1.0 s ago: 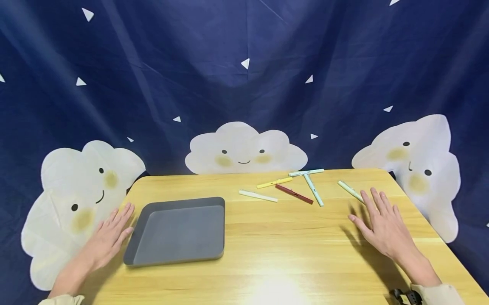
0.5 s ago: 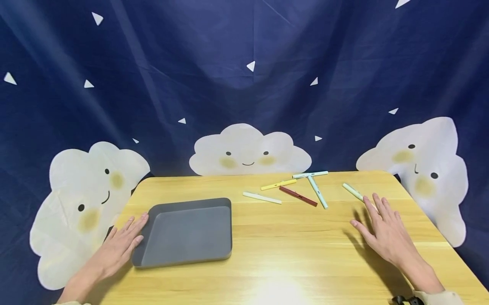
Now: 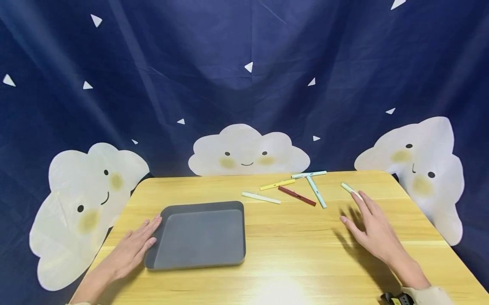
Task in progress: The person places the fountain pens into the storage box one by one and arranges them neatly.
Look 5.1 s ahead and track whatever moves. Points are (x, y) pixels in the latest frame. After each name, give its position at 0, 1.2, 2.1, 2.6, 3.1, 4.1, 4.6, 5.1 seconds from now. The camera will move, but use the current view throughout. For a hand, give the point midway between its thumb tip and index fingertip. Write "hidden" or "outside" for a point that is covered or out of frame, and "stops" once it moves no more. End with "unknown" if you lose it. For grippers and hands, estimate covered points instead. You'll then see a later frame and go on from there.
dark gray storage tray: (199, 236) (243, 240) (265, 240) stops
dark red fountain pen: (297, 196) (297, 196) (297, 196) (296, 195) (296, 196) (309, 193) stops
left hand: (156, 230) (198, 231) (218, 230) (221, 231) unknown
right hand: (347, 205) (306, 195) (300, 193) (298, 198) (299, 199) (315, 197) (316, 199) (311, 203)

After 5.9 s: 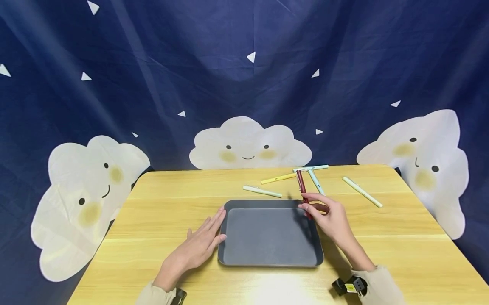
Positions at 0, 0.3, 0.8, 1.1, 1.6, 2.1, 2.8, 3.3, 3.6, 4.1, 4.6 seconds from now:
dark red fountain pen: (304, 194) (298, 197) (288, 201) (284, 203) (274, 208) (265, 214) (249, 225) (243, 229) (241, 230) (238, 231) (237, 231)
right hand: (302, 201) (296, 205) (286, 210) (283, 213) (274, 218) (261, 222) (245, 234) (239, 238) (236, 239) stops

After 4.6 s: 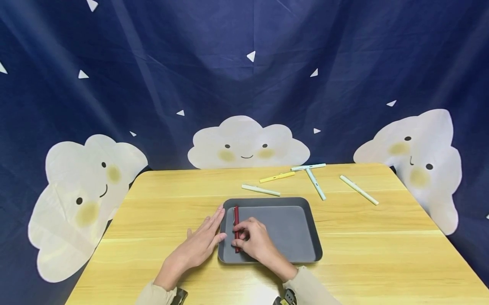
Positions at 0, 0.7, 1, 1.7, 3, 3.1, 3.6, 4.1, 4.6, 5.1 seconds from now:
pale green fountain pen: (261, 190) (261, 190) (261, 190) (261, 190) (260, 191) (261, 190) (261, 190) (263, 174) (269, 175) (268, 185)
right hand: (232, 238) (239, 234) (250, 229) (267, 197) (261, 195) (261, 195) (264, 194) (265, 181) (266, 181) (266, 192)

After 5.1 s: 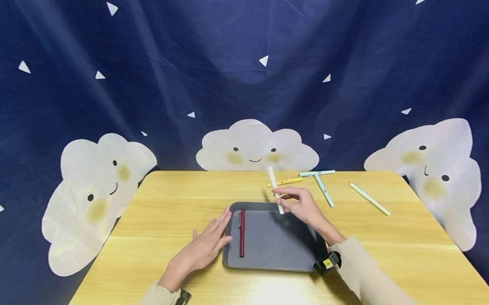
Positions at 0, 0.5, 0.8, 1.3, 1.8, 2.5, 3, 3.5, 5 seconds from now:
pale green fountain pen: (276, 190) (277, 194) (277, 198) (279, 207) (280, 211) (271, 220) (268, 223) (263, 224) (257, 230)
right hand: (273, 197) (273, 202) (274, 206) (275, 215) (277, 221) (268, 229) (265, 232) (260, 234) (253, 238)

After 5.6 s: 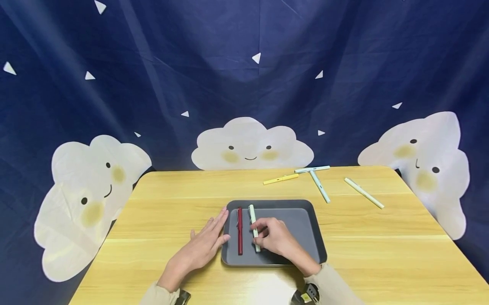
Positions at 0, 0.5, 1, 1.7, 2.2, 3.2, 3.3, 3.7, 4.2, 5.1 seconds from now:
right hand: (251, 237) (249, 238) (250, 239) (247, 239) (253, 232) (282, 212) (287, 208) (308, 196) (332, 188) (358, 187)

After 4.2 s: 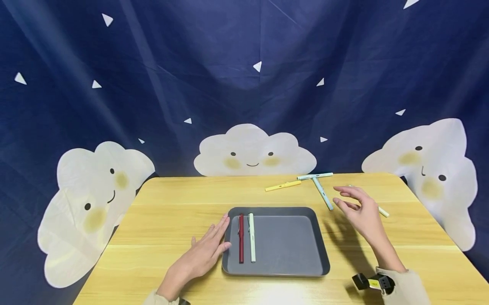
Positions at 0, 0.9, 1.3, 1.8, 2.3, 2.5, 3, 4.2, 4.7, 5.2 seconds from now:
pale green fountain pen: (368, 200) (368, 200) (368, 200) (367, 200) (368, 200) (369, 199) (370, 199) (361, 197) (353, 198) (341, 202)
right hand: (334, 195) (361, 194) (365, 195) (368, 201) (372, 205) (373, 206) (373, 204) (358, 204) (348, 206) (337, 211)

